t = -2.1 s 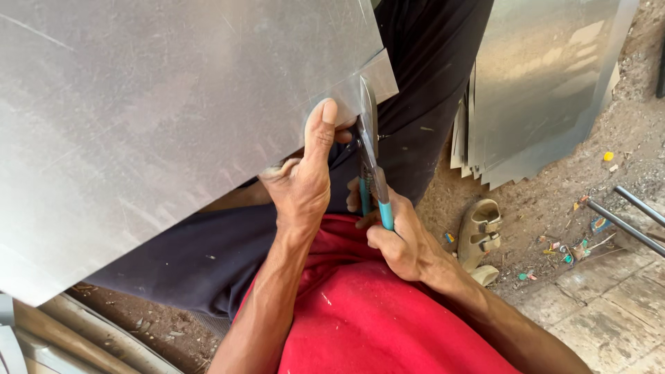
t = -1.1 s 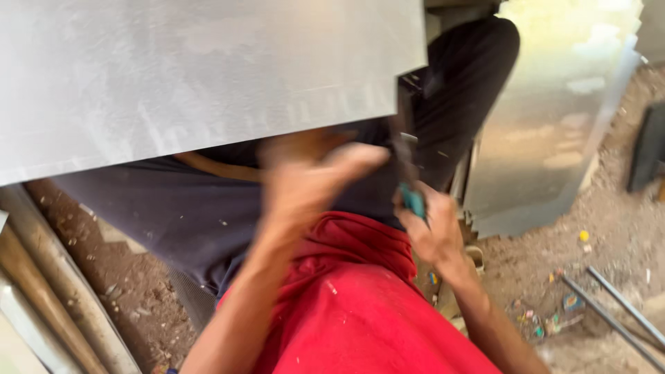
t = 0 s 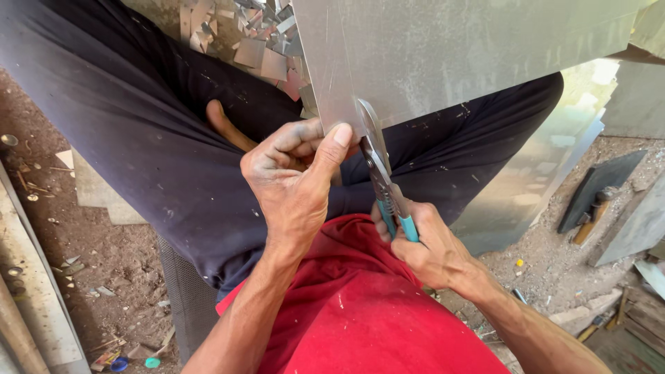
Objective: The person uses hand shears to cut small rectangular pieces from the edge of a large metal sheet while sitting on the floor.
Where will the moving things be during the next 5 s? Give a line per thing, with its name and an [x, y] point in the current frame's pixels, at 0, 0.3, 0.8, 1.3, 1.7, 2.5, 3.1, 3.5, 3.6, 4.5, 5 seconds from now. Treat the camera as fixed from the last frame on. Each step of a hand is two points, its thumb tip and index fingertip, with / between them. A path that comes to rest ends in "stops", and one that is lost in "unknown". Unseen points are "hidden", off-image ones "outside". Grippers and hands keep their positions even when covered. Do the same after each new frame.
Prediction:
hand shears with teal handles: [380, 175] [383, 178] [445, 189] [445, 170] [435, 177] [439, 253] [450, 255] [452, 205] [449, 193] [356, 166] [352, 137]
large metal sheet: [447, 47] [451, 50] [250, 36] [262, 44] [267, 30] [385, 21] [578, 226] [541, 144] stops
left hand: [341, 130]/[339, 124] [336, 68]/[326, 105] [443, 114]/[438, 108] [457, 115]/[450, 108] [452, 121]/[443, 113] [470, 197]/[456, 177] [575, 253]/[541, 251] outside outside [273, 74]/[272, 59] [292, 80]/[294, 70]
right hand: [399, 241]/[382, 222] [396, 231]/[390, 226] [428, 249]/[412, 212] [428, 233]/[415, 200] [428, 217]/[427, 209] [429, 274]/[418, 261] [431, 276]/[425, 263] [433, 251]/[423, 238] [431, 242]/[419, 229] [380, 238]/[350, 207] [365, 212]/[340, 170]

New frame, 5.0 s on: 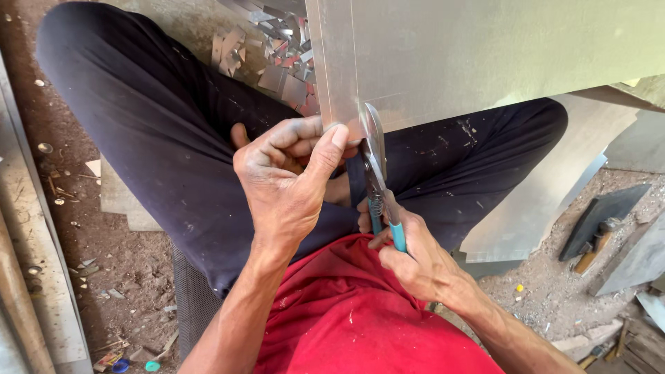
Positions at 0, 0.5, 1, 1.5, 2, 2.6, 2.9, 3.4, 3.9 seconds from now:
hand shears with teal handles: [379, 179] [384, 178] [442, 209] [449, 192] [425, 194] [413, 204] [384, 210] [377, 196] [382, 197]
large metal sheet: [478, 52] [479, 66] [256, 59] [266, 57] [255, 51] [226, 55] [430, 66] [451, 76] [451, 78]
left hand: [338, 132]/[340, 122] [353, 58]/[332, 98] [416, 142]/[405, 145] [458, 139]/[450, 130] [449, 135]/[425, 123] [227, 137]/[236, 127] [333, 153]/[332, 145] [341, 156]/[340, 146] [345, 69]/[337, 109]
right hand: [387, 251]/[365, 208] [390, 235]/[383, 229] [427, 272]/[410, 233] [435, 252]/[422, 214] [435, 242]/[431, 234] [411, 254]/[404, 251] [398, 278]/[375, 249] [390, 264]/[371, 233] [397, 254]/[390, 243]

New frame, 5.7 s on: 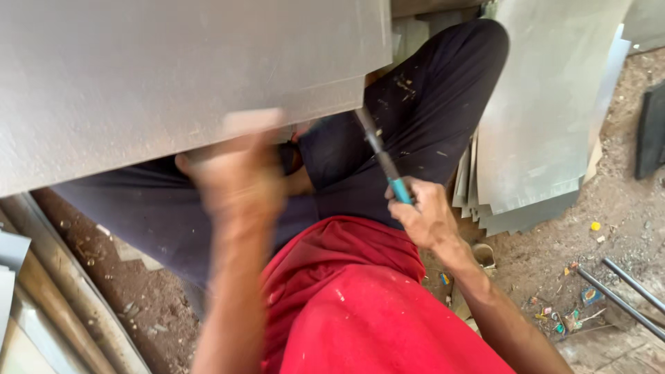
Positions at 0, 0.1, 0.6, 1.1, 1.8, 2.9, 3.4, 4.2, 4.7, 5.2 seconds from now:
hand shears with teal handles: [381, 156] [379, 161] [323, 174] [294, 156] [342, 175] [391, 154] [380, 167] [306, 164] [310, 164] [402, 166]
large metal sheet: [187, 73] [178, 74] [352, 8] [367, 11] [290, 63] [210, 78] [189, 80] [377, 35] [374, 38] [232, 69]
left hand: [241, 131]/[234, 114] [107, 152]/[103, 137] [211, 133]/[206, 123] [212, 127]/[211, 124] [206, 97]/[237, 131] [358, 89]/[351, 86] [331, 128]/[309, 109] [232, 133]/[236, 126] [217, 115]/[226, 126] [312, 97]/[320, 124]
right hand: [397, 207]/[396, 202] [390, 210]/[388, 207] [352, 238]/[332, 216] [320, 222]/[299, 191] [373, 223]/[357, 209] [394, 196]/[392, 192] [390, 222]/[387, 218] [328, 234]/[305, 201] [329, 213]/[329, 212] [399, 230]/[381, 205]

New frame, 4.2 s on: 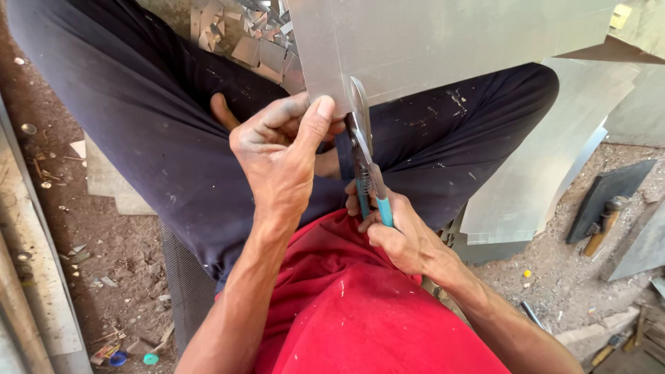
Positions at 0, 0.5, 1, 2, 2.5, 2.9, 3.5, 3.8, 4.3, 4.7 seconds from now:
hand shears with teal handles: [366, 156] [366, 156] [448, 180] [427, 176] [409, 182] [452, 246] [450, 230] [435, 201] [419, 177] [353, 155]
large metal sheet: [442, 42] [437, 43] [281, 25] [278, 18] outside [451, 42] [559, 188] [539, 153] stops
left hand: [324, 105]/[324, 97] [315, 80]/[313, 94] [407, 89]/[399, 119] [446, 104]/[438, 101] [375, 95]/[350, 54] [518, 194]/[514, 175] [579, 234]/[535, 228] outside outside [258, 47]/[259, 40]
right hand: [376, 233]/[350, 193] [377, 212]/[373, 209] [434, 243]/[415, 213] [435, 221]/[432, 216] [419, 228]/[412, 222] [437, 264]/[427, 251] [429, 266]/[421, 253] [418, 250]/[407, 240] [406, 227]/[396, 220] [372, 228]/[343, 200]

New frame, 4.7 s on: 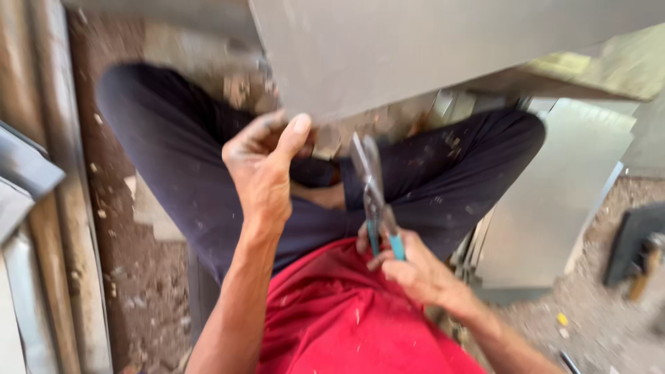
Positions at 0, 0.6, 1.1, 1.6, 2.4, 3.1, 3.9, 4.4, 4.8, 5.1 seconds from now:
hand shears with teal handles: [374, 199] [366, 169] [370, 170] [442, 213] [450, 199] [467, 213] [393, 199] [396, 192] [390, 182] [388, 183]
large metal sheet: [426, 42] [443, 69] [442, 78] [282, 89] [287, 102] [270, 76] [425, 76] [454, 88] [460, 92] [458, 93]
left hand: [306, 117]/[306, 113] [317, 114]/[317, 111] [311, 50]/[304, 91] [400, 142]/[400, 152] [450, 152]/[448, 147] [475, 149]/[464, 141] [336, 128]/[337, 123] [347, 135]/[348, 131] [348, 134]/[348, 130] [343, 128]/[339, 139]
right hand: [390, 264]/[365, 238] [378, 227]/[359, 201] [383, 221]/[378, 218] [433, 268]/[414, 240] [439, 245]/[431, 239] [449, 259]/[441, 248] [404, 264]/[381, 239] [406, 258]/[383, 223] [401, 240]/[384, 218] [397, 230]/[394, 227]

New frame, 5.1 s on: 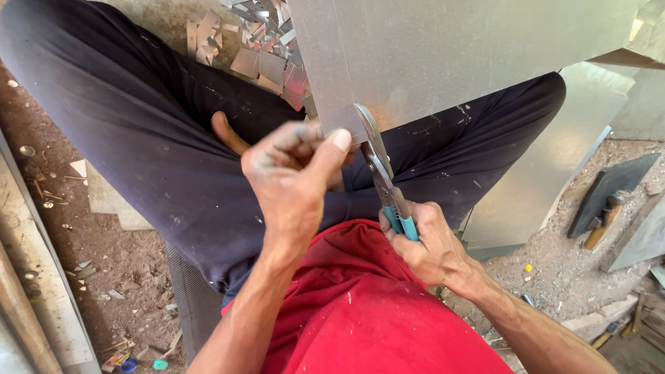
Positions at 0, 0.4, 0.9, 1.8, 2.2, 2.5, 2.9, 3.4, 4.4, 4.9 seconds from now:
hand shears with teal handles: [382, 177] [408, 193] [455, 176] [460, 195] [419, 185] [390, 196] [340, 184] [336, 172] [450, 185] [443, 177]
large metal sheet: [452, 52] [363, 42] [354, 47] [330, 36] [288, 27] [423, 36] [432, 43] [414, 32] [356, 52] [358, 51]
left hand: [335, 126]/[329, 137] [342, 72]/[336, 123] [467, 111]/[460, 104] [501, 129]/[475, 98] [131, 83]/[89, 56] [262, 128]/[257, 126] [283, 123]/[276, 119] [284, 119]/[276, 116] [461, 127]/[455, 122] [461, 128]/[456, 122]
right hand: [394, 232]/[389, 227] [430, 247]/[407, 236] [435, 239]/[420, 200] [449, 239]/[443, 231] [417, 237]/[410, 235] [395, 254]/[380, 244] [362, 264]/[328, 224] [354, 242]/[342, 228] [438, 246]/[421, 207] [433, 228]/[425, 223]

